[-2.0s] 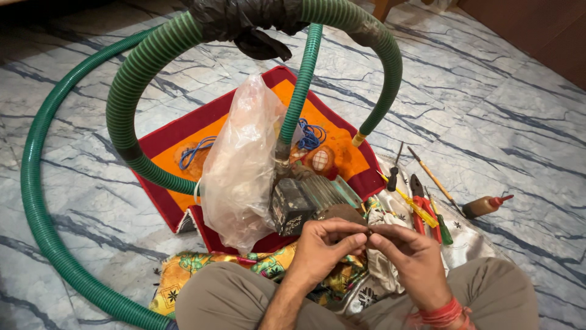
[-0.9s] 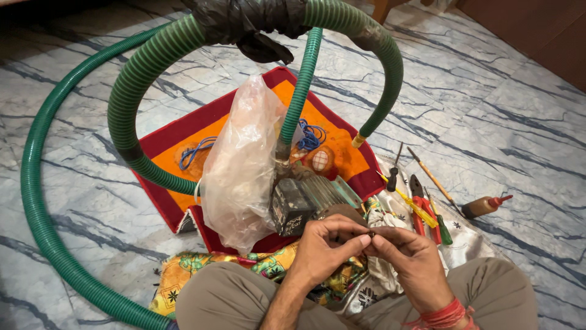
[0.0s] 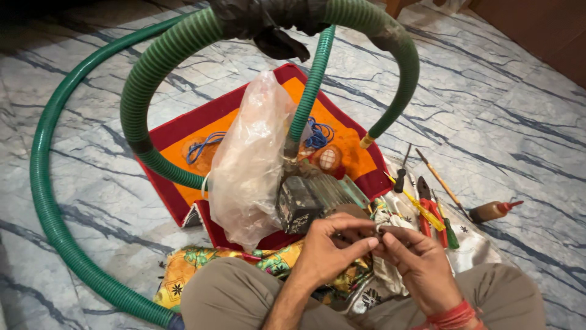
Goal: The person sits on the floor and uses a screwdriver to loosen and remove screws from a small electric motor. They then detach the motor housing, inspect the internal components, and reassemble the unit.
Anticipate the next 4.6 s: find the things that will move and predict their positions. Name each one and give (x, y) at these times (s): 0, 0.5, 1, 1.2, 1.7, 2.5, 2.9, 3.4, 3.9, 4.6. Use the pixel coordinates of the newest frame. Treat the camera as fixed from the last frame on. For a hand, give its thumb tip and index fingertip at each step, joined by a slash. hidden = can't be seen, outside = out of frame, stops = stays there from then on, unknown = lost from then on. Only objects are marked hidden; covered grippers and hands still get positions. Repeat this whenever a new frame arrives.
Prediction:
small dark screw: (380, 230) (384, 217) hidden hidden hidden hidden hidden hidden hidden hidden
brown perforated motor fan cover: (351, 214) (351, 214) (353, 239) (355, 241) (357, 243) (358, 242) (353, 242) (347, 234) (347, 230) (339, 234)
left hand: (372, 241)/(372, 225) (306, 199)/(290, 199) (338, 244)/(316, 248) (343, 239)/(323, 242) (347, 238)/(327, 237) (350, 241)/(335, 237) (344, 236)/(338, 240) (338, 229)/(341, 224) (334, 225)/(338, 229) (323, 220)/(340, 221)
right hand: (392, 239)/(382, 230) (395, 218)/(389, 211) (359, 213)/(353, 204) (357, 215)/(350, 208) (352, 218)/(345, 214) (368, 221)/(347, 216) (357, 222)/(341, 216) (352, 219)/(336, 211) (334, 214)/(333, 207) (330, 210)/(332, 204)

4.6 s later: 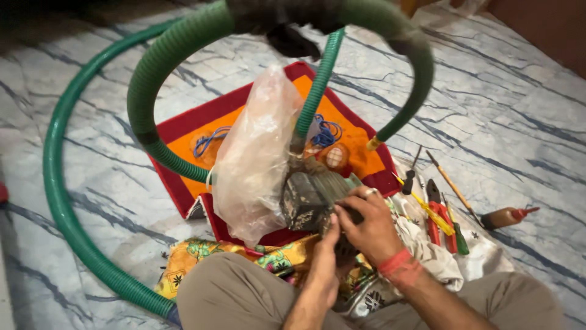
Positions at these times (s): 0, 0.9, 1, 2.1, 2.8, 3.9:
brown perforated motor fan cover: (347, 234) (356, 241) (357, 242) (344, 238) (346, 235) (343, 230)
left hand: (331, 219)/(348, 221) (342, 215)/(366, 226) (341, 217)/(364, 227) (321, 213)/(348, 214) (322, 211)/(348, 213) (321, 204)/(344, 208)
right hand: (338, 208)/(341, 202) (350, 214)/(353, 208) (351, 215)/(355, 209) (333, 213)/(333, 205) (332, 212)/(333, 204) (328, 205)/(331, 196)

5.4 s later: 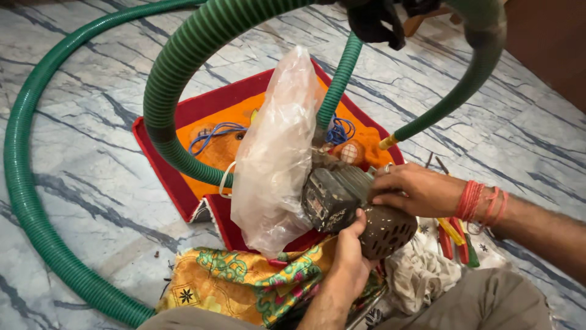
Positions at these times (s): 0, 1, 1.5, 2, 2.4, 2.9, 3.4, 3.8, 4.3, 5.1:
brown perforated motor fan cover: (387, 231) (388, 229) (392, 228) (393, 230) (391, 223) (385, 224) (386, 217) stops
left hand: (358, 211)/(382, 212) (362, 210)/(382, 211) (371, 209)/(380, 215) (367, 207)/(376, 212) (373, 214)/(372, 212) (385, 225)/(339, 231) (388, 226)/(366, 214) (401, 245)/(367, 210) (403, 246)/(368, 213) (404, 241)/(371, 210)
right hand: (377, 202)/(375, 197) (386, 205)/(377, 197) (386, 204)/(378, 198) (388, 207)/(376, 200) (387, 192)/(385, 186) (389, 199)/(385, 190) (390, 201)/(382, 190) (393, 194)/(389, 186) (414, 186)/(407, 185) (395, 198)/(392, 190)

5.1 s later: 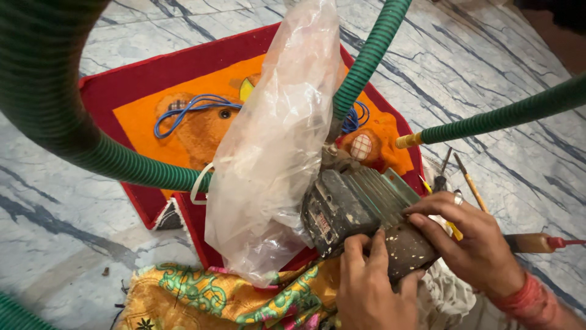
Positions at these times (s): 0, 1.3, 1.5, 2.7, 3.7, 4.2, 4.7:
right hand: (417, 223)/(414, 211) (439, 253)/(403, 225) (426, 246)/(404, 224) (413, 256)/(417, 238) (412, 236)/(401, 225) (407, 242)/(406, 231) (398, 243)/(391, 228)

